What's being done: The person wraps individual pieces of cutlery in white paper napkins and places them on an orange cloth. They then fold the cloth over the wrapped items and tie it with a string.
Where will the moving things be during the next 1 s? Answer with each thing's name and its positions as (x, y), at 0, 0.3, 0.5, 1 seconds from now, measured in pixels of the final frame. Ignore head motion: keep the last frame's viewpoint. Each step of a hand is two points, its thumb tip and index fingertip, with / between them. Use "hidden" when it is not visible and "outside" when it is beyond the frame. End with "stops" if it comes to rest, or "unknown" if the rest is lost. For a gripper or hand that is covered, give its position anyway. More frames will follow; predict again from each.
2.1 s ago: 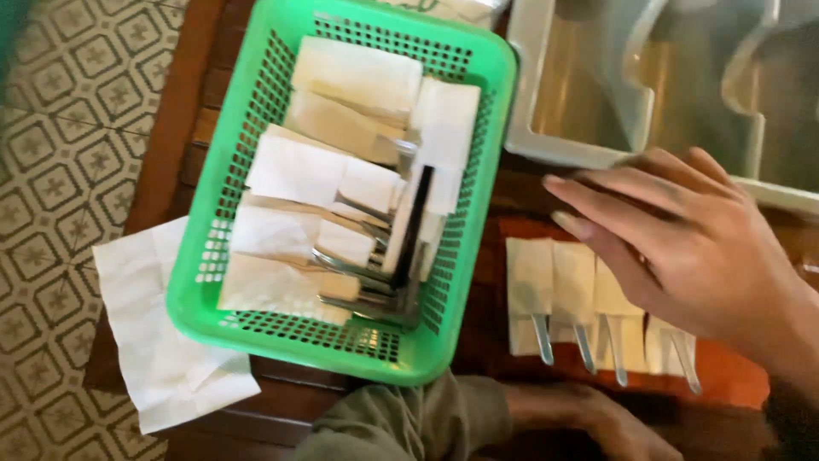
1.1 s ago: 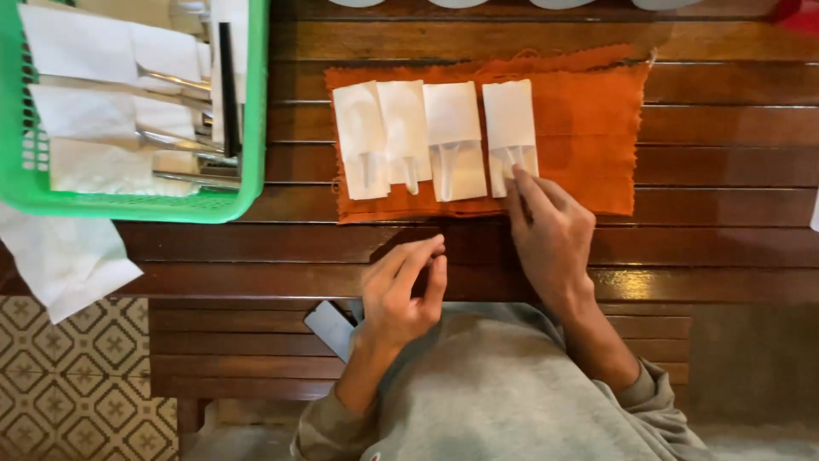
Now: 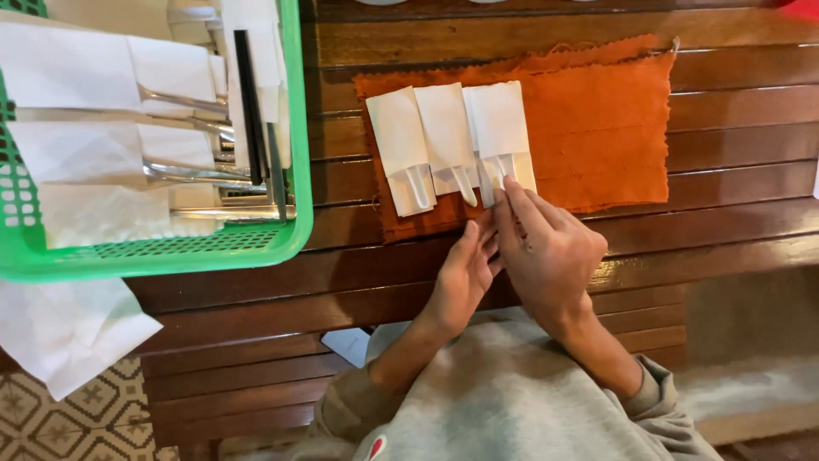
left hand: (477, 220)/(508, 198) (463, 216)/(509, 194) (455, 223)/(491, 197) (446, 219)/(495, 195)

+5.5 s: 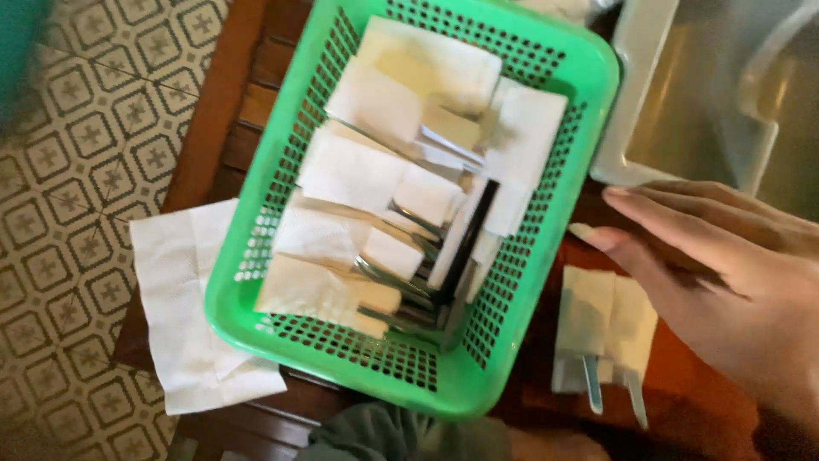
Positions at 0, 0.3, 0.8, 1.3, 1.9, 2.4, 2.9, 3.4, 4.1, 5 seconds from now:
napkin-wrapped cutlery: (632, 336) (632, 336) (632, 349) (649, 352) (592, 336) (594, 326) (606, 358) stops
napkin-wrapped cutlery: (582, 330) (582, 330) (582, 330) (582, 330) (582, 330) (582, 330) (601, 363) stops
left hand: outside outside outside outside/(594, 432) (565, 458)/(589, 441) (628, 425)/(660, 411) (595, 392)/(638, 352) (602, 385)/(638, 354) (612, 395)/(636, 363) (612, 388)/(642, 353)
right hand: (593, 241)/(610, 201) (745, 398)/(757, 410) (641, 446)/(662, 430) outside (595, 434)/(607, 428) (605, 430)/(611, 414) (700, 452)/(694, 444) outside/(692, 453) (690, 451)/(683, 446) (676, 450)/(677, 444)

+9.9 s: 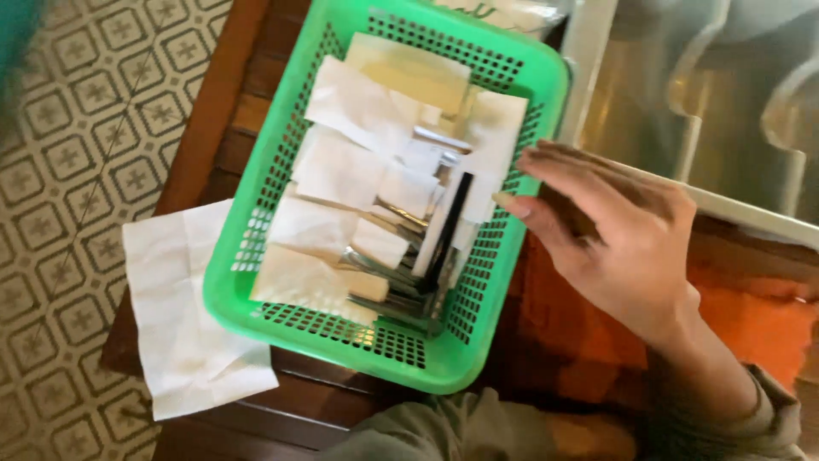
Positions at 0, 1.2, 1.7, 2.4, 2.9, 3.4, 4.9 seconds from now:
orange cloth: (665, 320) (665, 320) (668, 344) (681, 348) (713, 367) outside (703, 433)
left hand: outside (681, 397)/(670, 326) (626, 374)/(603, 303) (638, 336)/(618, 269) (631, 417)/(642, 362) outside (650, 445)/(629, 364)
right hand: (506, 205)/(524, 174) (715, 399)/(741, 347) (752, 418)/(789, 370) (772, 375)/(811, 328) (717, 438)/(743, 372) outside (785, 390)/(806, 343)

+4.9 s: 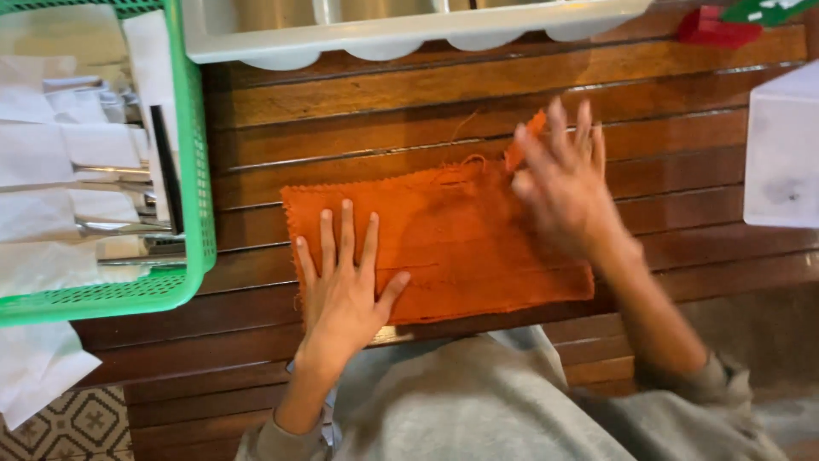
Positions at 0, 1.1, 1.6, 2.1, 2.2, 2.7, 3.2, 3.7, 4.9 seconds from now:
right hand: (518, 177)/(517, 126) (564, 135)/(576, 135) (537, 175)/(542, 133) (476, 155)/(481, 136) (456, 169)/(451, 135) (464, 165)/(455, 150) (483, 151)/(480, 151) (495, 170)/(488, 151) (483, 143)/(486, 135)

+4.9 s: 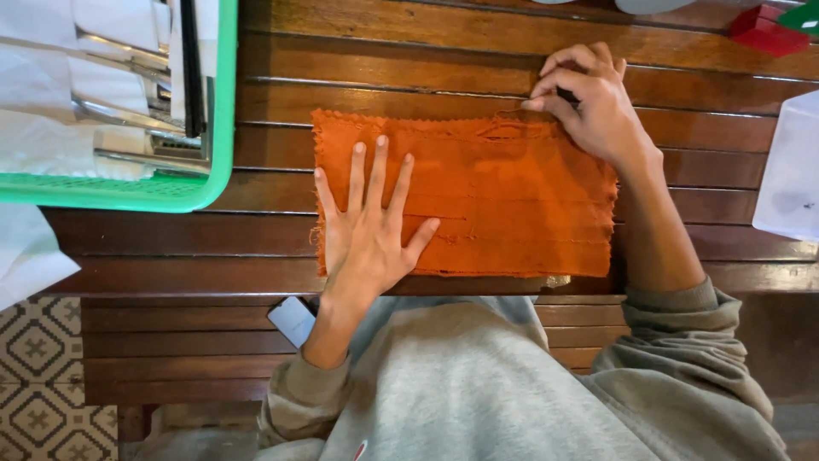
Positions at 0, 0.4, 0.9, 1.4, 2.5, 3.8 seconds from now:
orange cloth: (466, 196) (463, 198) (465, 198) (472, 197) (479, 198) (478, 173)
left hand: (438, 219)/(410, 152) (438, 219)/(409, 151) (438, 219)/(409, 152) (388, 165)/(381, 131) (359, 141)/(364, 143) (406, 143)/(376, 79)
right hand: (531, 99)/(535, 93) (544, 112)/(549, 114) (540, 129)/(544, 132) (556, 144)/(563, 140) (572, 155)/(580, 142) (572, 120)/(596, 96)

